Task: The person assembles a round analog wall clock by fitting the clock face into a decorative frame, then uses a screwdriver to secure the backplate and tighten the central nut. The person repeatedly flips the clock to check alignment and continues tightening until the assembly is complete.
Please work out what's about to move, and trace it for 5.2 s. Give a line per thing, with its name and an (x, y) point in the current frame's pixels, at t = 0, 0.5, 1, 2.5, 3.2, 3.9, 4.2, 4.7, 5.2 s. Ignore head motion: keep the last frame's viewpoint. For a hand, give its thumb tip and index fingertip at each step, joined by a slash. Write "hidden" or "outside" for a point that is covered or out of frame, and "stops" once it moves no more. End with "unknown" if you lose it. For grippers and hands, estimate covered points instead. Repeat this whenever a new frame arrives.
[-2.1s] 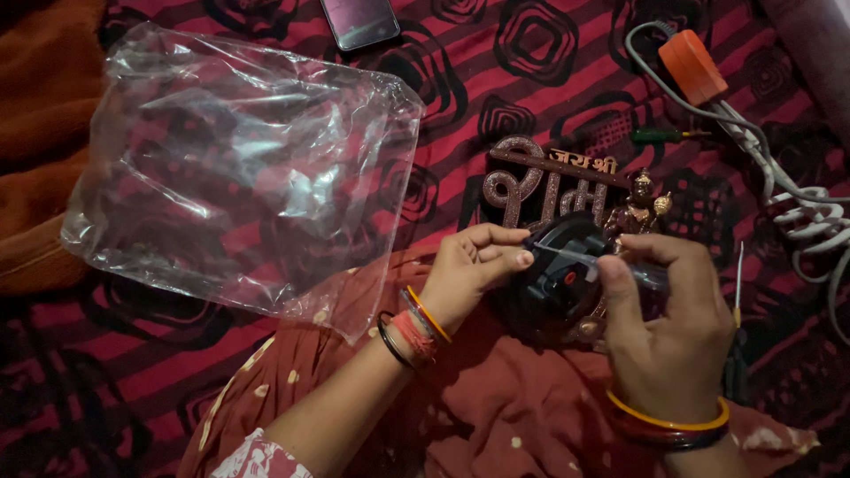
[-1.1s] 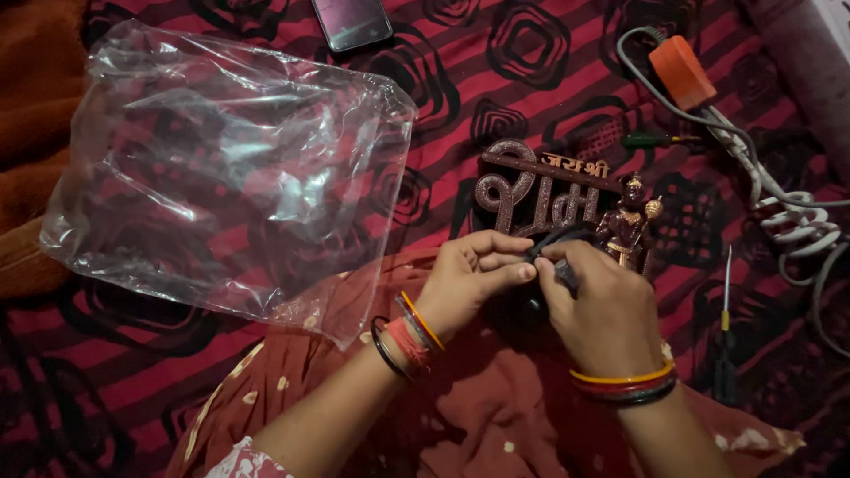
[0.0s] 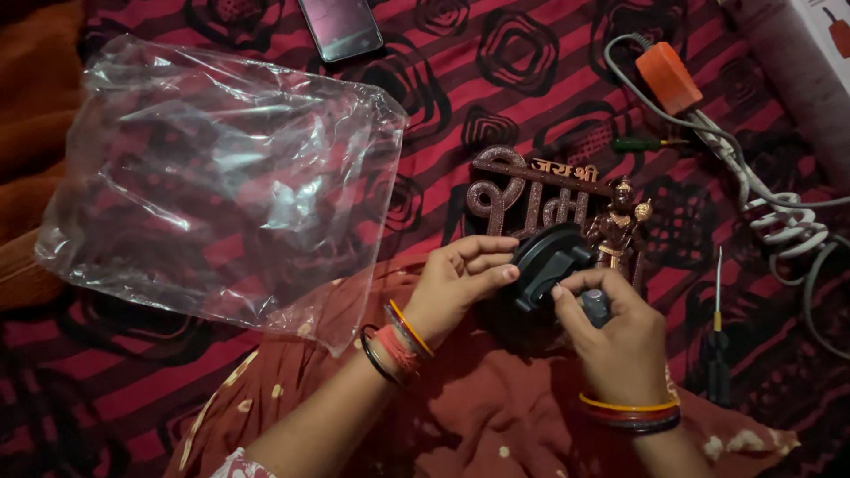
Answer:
round black clock with white dial: (542, 281) (540, 280) (534, 273) (527, 262) (518, 262) (535, 269) (528, 261) stops
clear-handled tester screwdriver: (594, 307) (595, 310) (604, 310) (675, 272) (703, 320) (638, 299) (614, 312) (576, 308) (551, 310)
left hand: (507, 269)/(514, 244) (500, 243)/(509, 235) (476, 228)/(477, 217) (485, 238)/(480, 198) (474, 236)/(476, 216) (491, 270)/(495, 252) (486, 261)/(495, 218) (471, 275)/(470, 253) (467, 279)/(476, 257)
right hand: (560, 290)/(565, 289) (559, 296)/(564, 298) (559, 292)/(556, 292) (651, 259)/(657, 249) (791, 274)/(734, 273) (650, 307)/(658, 295) (619, 306)/(628, 306) (578, 306)/(595, 296) (548, 305)/(565, 301)

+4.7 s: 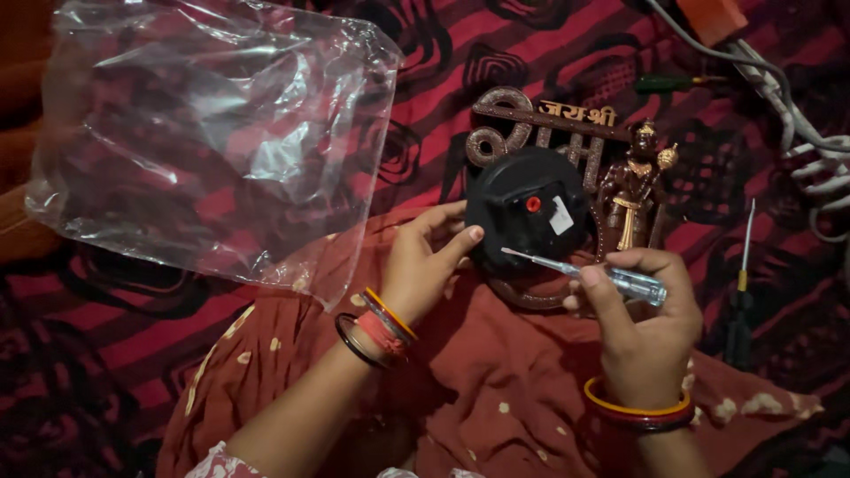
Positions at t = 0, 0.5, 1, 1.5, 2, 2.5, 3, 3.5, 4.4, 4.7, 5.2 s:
round black clock with white dial: (527, 212) (533, 214) (528, 224) (531, 227) (531, 228) (529, 228) (529, 228) (525, 230) stops
clear-handled tester screwdriver: (590, 274) (561, 276) (544, 266) (533, 265) (529, 265) (518, 269) (524, 264) (501, 271) (527, 259) (527, 256) (509, 259)
left hand: (475, 233)/(475, 209) (470, 238)/(481, 214) (462, 226)/(471, 227) (465, 221)/(474, 224) (466, 219)/(474, 230) (466, 219)/(473, 228) (465, 220)/(473, 226) (463, 218)/(470, 228) (453, 229)/(462, 230) stops
right hand: (592, 272)/(612, 261) (558, 270)/(578, 266) (541, 262)/(562, 260) (525, 263)/(547, 259) (520, 264)/(543, 259) (509, 270)/(528, 260) (517, 266)/(539, 258) (493, 284)/(502, 264) (545, 252)/(567, 258) (526, 255)/(549, 256) (513, 266)/(535, 263)

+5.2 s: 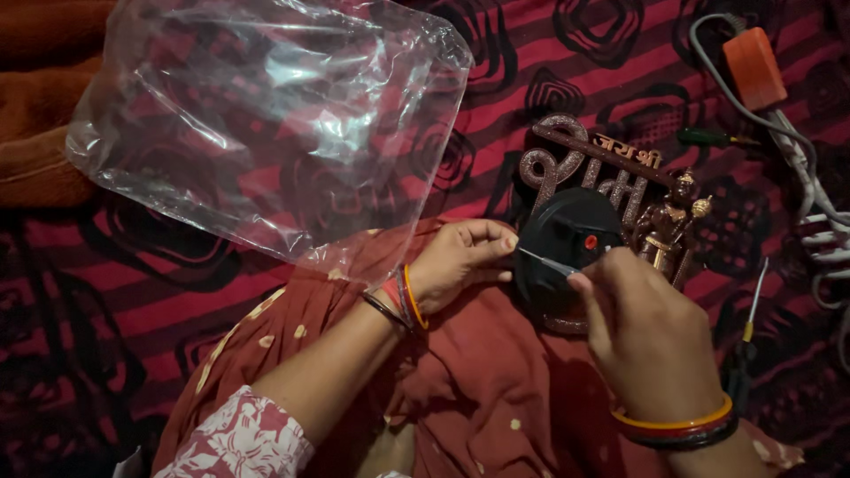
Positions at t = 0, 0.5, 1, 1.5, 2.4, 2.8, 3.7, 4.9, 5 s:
round black clock with white dial: (570, 250) (569, 250) (568, 249) (567, 249) (569, 248) (568, 249) (571, 247) (621, 248) (622, 240)
clear-handled tester screwdriver: (574, 272) (568, 266) (575, 259) (569, 268) (565, 259) (573, 260) (607, 254) (729, 310) (709, 311)
left hand: (506, 239)/(514, 243) (505, 239)/(513, 246) (507, 239)/(514, 243) (505, 238)/(511, 241) (505, 237)/(511, 241) (505, 236)/(510, 241) (506, 233)/(513, 238) (658, 270)/(661, 256) (672, 277)/(672, 263)
right hand: (577, 279)/(600, 280) (587, 293)/(583, 277) (569, 259)/(602, 245) (571, 274)/(586, 259) (547, 263)/(592, 239) (577, 264)/(600, 238) (605, 258)/(636, 234) (685, 288)/(684, 268) (683, 294)/(681, 270)

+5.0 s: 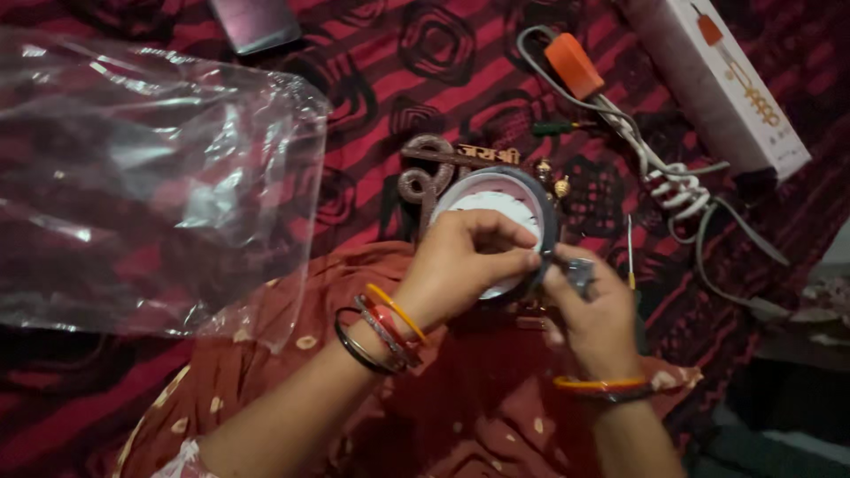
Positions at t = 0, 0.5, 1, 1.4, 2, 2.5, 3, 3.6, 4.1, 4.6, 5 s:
round black clock with white dial: (494, 235) (489, 251) (484, 252) (486, 246) (490, 244) stops
clear-handled tester screwdriver: (575, 278) (565, 325) (559, 309) (562, 323) (576, 300) (579, 297) (574, 282) (639, 260) (598, 288) (631, 249) (572, 257)
left hand: (531, 259)/(530, 246) (531, 279)/(526, 270) (527, 290)/(523, 277) (536, 301)/(523, 272) (531, 295)/(529, 273) (536, 288)/(531, 269) (538, 287)/(535, 267) (549, 257)/(547, 258) (536, 213)/(585, 232) (544, 305)/(547, 270) (447, 265)/(427, 229)
right hand: (551, 268)/(547, 248) (557, 285)/(541, 275) (537, 282)/(529, 280) (544, 287)/(534, 275) (541, 283)/(542, 272) (545, 277)/(549, 265) (551, 273)/(555, 270) (616, 244)/(609, 248) (570, 266)/(558, 278) (597, 237)/(596, 247) (535, 247)/(535, 252)

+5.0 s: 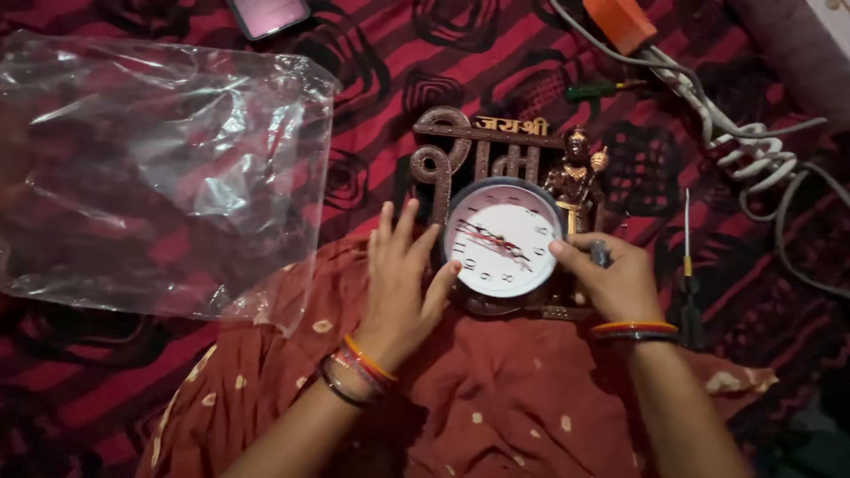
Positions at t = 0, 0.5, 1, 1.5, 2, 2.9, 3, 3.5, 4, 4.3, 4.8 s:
round black clock with white dial: (502, 240) (504, 234) (493, 234) (488, 238) (488, 245) (495, 249) (494, 246) (492, 245) (492, 239) (472, 241) (472, 255)
clear-handled tester screwdriver: (599, 255) (599, 274) (594, 280) (594, 283) (588, 299) (581, 312) (581, 315) (579, 319) (602, 292) (575, 286) (528, 281)
left hand: (454, 265)/(433, 226) (446, 249)/(445, 221) (430, 240)/(433, 220) (424, 235)/(429, 221) (443, 260)/(426, 240) (440, 258)/(442, 223) (440, 256)/(442, 223) (440, 254)/(441, 226) (442, 252)/(443, 228) (445, 255)/(442, 235) (459, 262)/(454, 240)
right hand: (556, 244)/(558, 248) (567, 258)/(563, 257) (560, 262)/(561, 260) (555, 266)/(559, 259) (559, 268)/(558, 265) (574, 271)/(564, 276) (574, 272)/(565, 278) (569, 275)/(555, 282) (559, 264)/(571, 248) (539, 262)/(543, 251) (495, 264)/(500, 255)

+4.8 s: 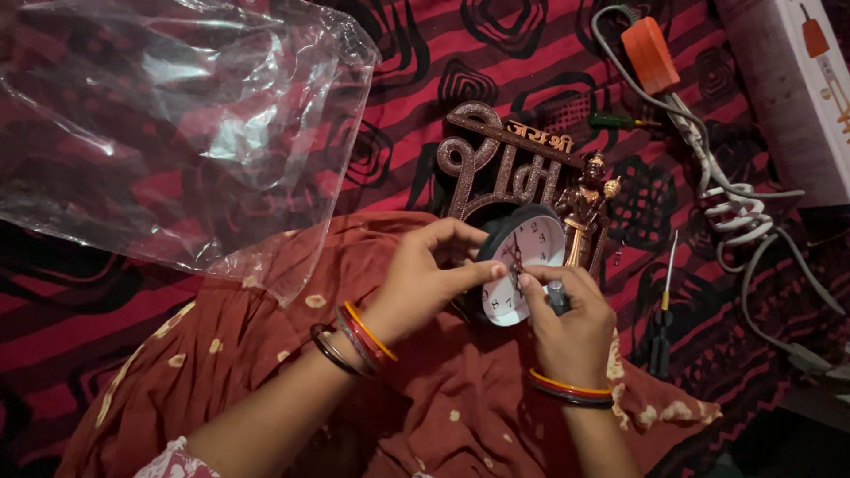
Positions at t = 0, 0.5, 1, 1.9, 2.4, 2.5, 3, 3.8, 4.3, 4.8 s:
round black clock with white dial: (519, 264) (537, 263) (534, 264) (532, 270) (535, 271) (537, 270) (548, 267) (545, 271) (546, 268) (539, 268)
clear-handled tester screwdriver: (556, 297) (578, 294) (571, 297) (565, 302) (575, 309) (582, 307) (595, 292) (590, 292) (594, 288) (571, 296)
left hand: (495, 268)/(491, 245) (526, 311)/(526, 225) (521, 315)/(509, 229) (516, 302)/(513, 235) (517, 304)/(513, 230) (520, 307)/(516, 229) (529, 303)/(531, 229) (524, 280)/(537, 231) (528, 282)/(538, 228) (522, 271)/(535, 235)
right hand: (526, 276)/(531, 267) (548, 270)/(549, 270) (543, 275)/(549, 270) (539, 282)/(548, 274) (546, 286)/(558, 284) (550, 286)/(554, 288) (557, 279)/(557, 281) (552, 279)/(548, 278) (549, 276)/(548, 280) (540, 280)/(552, 274)

